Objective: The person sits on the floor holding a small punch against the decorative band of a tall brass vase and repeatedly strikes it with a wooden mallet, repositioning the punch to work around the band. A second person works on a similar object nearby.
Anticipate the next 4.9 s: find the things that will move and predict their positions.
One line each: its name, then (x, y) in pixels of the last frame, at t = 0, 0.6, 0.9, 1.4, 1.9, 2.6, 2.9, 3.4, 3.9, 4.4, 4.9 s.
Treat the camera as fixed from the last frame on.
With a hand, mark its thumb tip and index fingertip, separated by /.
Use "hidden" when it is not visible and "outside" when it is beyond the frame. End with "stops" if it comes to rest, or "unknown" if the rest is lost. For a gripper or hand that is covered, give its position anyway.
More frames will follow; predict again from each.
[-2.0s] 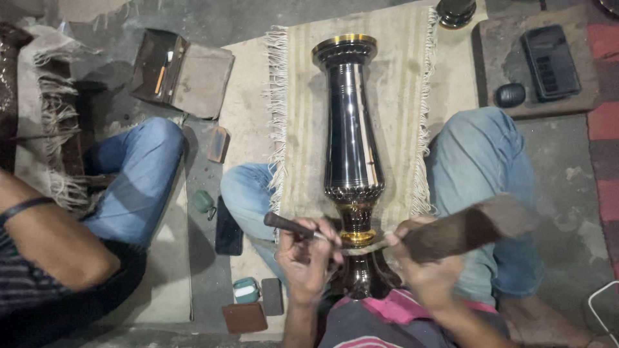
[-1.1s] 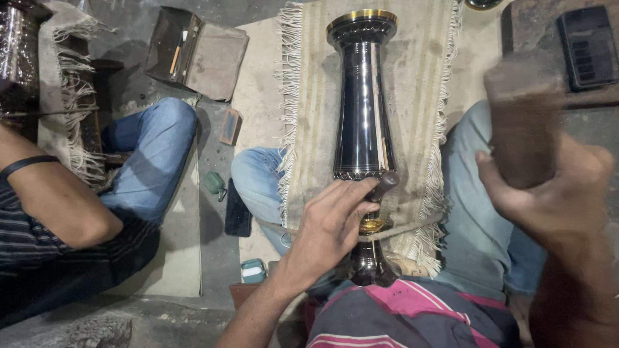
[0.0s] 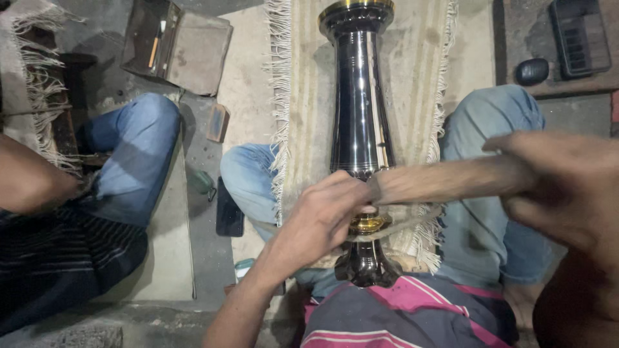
wooden mallet stick: (459, 180) (352, 160) (373, 166) (425, 168) (453, 166) (388, 182) (354, 151) (358, 158) (340, 170) (325, 201) (370, 174)
small dark metal punch: (373, 193) (342, 194) (349, 196) (363, 200) (367, 198) (347, 194) (339, 193) (336, 194) hidden hidden hidden
left hand: (363, 207)/(374, 188) (352, 204)/(344, 197) (359, 206)/(361, 198) (359, 206)/(361, 191) (358, 210)/(359, 192) (341, 210)/(346, 200) (342, 210)/(346, 201) (348, 204)/(340, 193) (353, 201)/(343, 191) (355, 207)/(357, 194) (350, 215)/(353, 197)
right hand: (502, 202)/(492, 152) (440, 168)/(422, 117) (447, 179)/(418, 108) (486, 185)/(467, 133) (524, 178)/(497, 124) (473, 174)/(444, 124) (444, 158)/(410, 105) (431, 155)/(401, 119) (438, 159)/(378, 97) (422, 187)/(364, 114) (459, 155)/(409, 109)

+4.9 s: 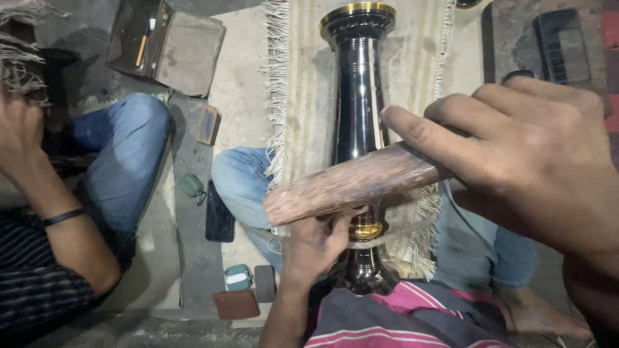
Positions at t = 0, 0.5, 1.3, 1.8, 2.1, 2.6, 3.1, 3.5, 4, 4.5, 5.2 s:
wooden mallet stick: (368, 180) (358, 202) (327, 179) (294, 166) (348, 169) (341, 180) (304, 219) (310, 193) (314, 153) (507, 135) (494, 242)
small dark metal punch: hidden hidden hidden (326, 202) (338, 200) hidden hidden hidden (321, 201) (306, 231) (298, 212)
left hand: (345, 220)/(348, 202) (345, 221)/(341, 194) (351, 207)/(347, 202) (350, 205)/(343, 197) (348, 207)/(352, 203) (348, 209)/(352, 195) (346, 214)/(344, 195) (347, 209)/(349, 197) (346, 205)/(338, 196) (337, 231)/(324, 223) (329, 224)/(323, 211)
right hand: (455, 162)/(408, 116) (424, 194)/(384, 127) (435, 160)/(388, 129) (414, 131)/(357, 82) (415, 142)/(368, 110) (427, 148)/(385, 128) (393, 170)/(342, 136) (402, 186)/(373, 137) (408, 132)/(373, 107) (415, 200)/(430, 175) (396, 230)/(423, 214)

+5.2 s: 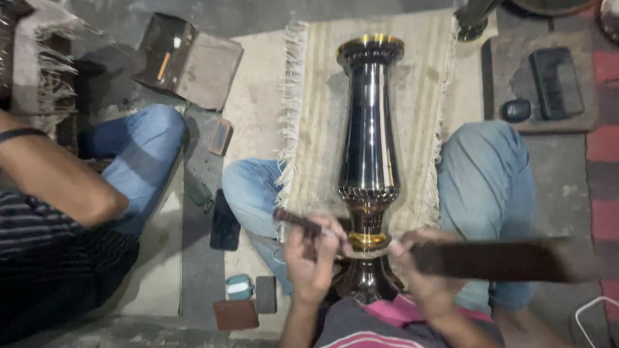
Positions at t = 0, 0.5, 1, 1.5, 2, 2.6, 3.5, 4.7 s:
wooden mallet stick: (493, 261) (502, 165) (560, 180) (481, 201) (548, 204) (515, 194) (477, 192) (453, 193)
small dark metal punch: (304, 223) (404, 209) (409, 203) (413, 206) (414, 211) (417, 215) (402, 210) (377, 211)
left hand: (333, 236)/(327, 223) (366, 232)/(392, 198) (372, 230)/(395, 193) (369, 235)/(400, 199) (367, 234)/(402, 200) (368, 234)/(404, 202) (366, 227)/(388, 202) (374, 225)/(373, 205)
right hand: (397, 246)/(425, 231) (433, 206)/(446, 197) (489, 206)/(507, 196) (495, 228)/(492, 202) (498, 216)/(511, 201) (494, 216)/(503, 200) (508, 213)/(497, 181) (504, 212)/(483, 162)

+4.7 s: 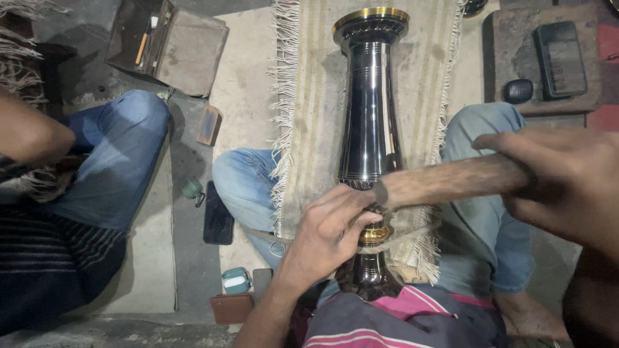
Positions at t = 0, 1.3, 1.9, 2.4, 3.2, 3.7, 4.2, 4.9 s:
wooden mallet stick: (455, 180) (525, 164) (360, 124) (404, 152) (467, 169) (398, 186) (369, 154) (358, 158)
small dark metal punch: (377, 201) (390, 207) (341, 195) (358, 199) (366, 207) (354, 203) (344, 199) (342, 196)
left hand: (374, 216)/(373, 195) (359, 216)/(379, 193) (358, 210)/(350, 200) (365, 212)/(365, 202) (360, 215)/(365, 205) (348, 217)/(362, 203) (354, 206)/(355, 209) (354, 209)/(356, 207)
right hand: (507, 198)/(486, 147) (510, 181)/(494, 147) (443, 147)/(431, 97) (488, 162)/(428, 85) (513, 186)/(471, 113) (471, 171)/(416, 121) (465, 147)/(395, 94) (441, 160)/(380, 102)

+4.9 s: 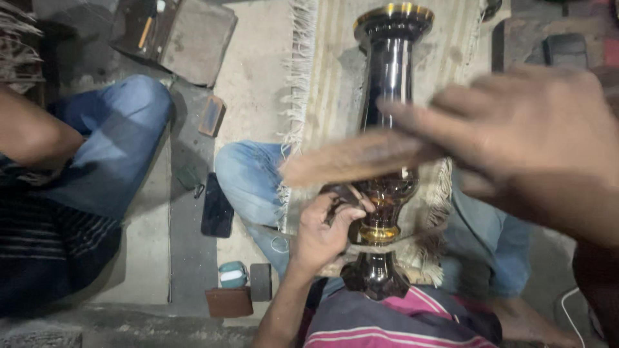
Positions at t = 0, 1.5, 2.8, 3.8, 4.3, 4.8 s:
wooden mallet stick: (368, 157) (446, 193) (517, 148) (369, 176) (395, 172) (387, 192)
small dark metal punch: (346, 194) hidden (386, 193) hidden hidden hidden
left hand: (358, 208)/(360, 206) (370, 221)/(378, 203) (373, 209)/(376, 187) (359, 209)/(362, 195) (372, 200)/(367, 192) (358, 213)/(365, 188)
right hand: (452, 163)/(394, 101) (499, 191)/(481, 130) (495, 179)/(482, 127) (457, 169)/(423, 114) (483, 180)/(441, 125) (450, 161)/(424, 106)

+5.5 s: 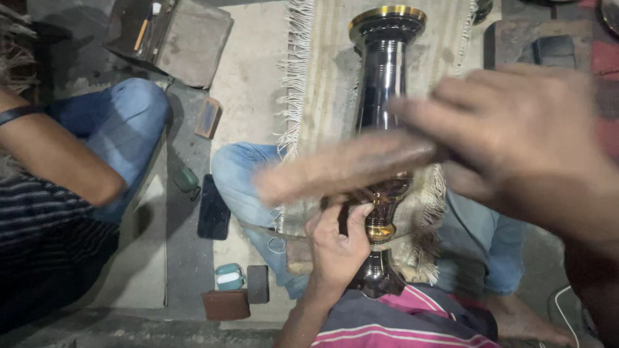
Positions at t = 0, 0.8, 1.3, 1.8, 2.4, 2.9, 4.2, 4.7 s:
wooden mallet stick: (353, 164) (310, 158) (381, 168) (402, 160) (355, 170) (347, 154) (495, 244) (535, 140)
small dark metal punch: (344, 197) (338, 193) hidden hidden hidden (346, 192) (317, 219) (373, 196)
tall dark brass vase with gold rim: (379, 121) (379, 121) (379, 121) (379, 121) (379, 121) (379, 121) (373, 149) (373, 144)
left hand: (364, 202)/(360, 200) (358, 201)/(354, 193) (362, 199)/(365, 194) (358, 206)/(366, 189) (360, 203)/(353, 183) (361, 203)/(356, 194) (350, 235)/(337, 216) (375, 202)/(374, 186)
right hand: (448, 158)/(409, 111) (422, 149)/(354, 119) (470, 160)/(402, 120) (485, 153)/(436, 102) (429, 145)/(392, 106) (440, 147)/(403, 109) (401, 232)/(430, 216) (458, 190)/(485, 160)

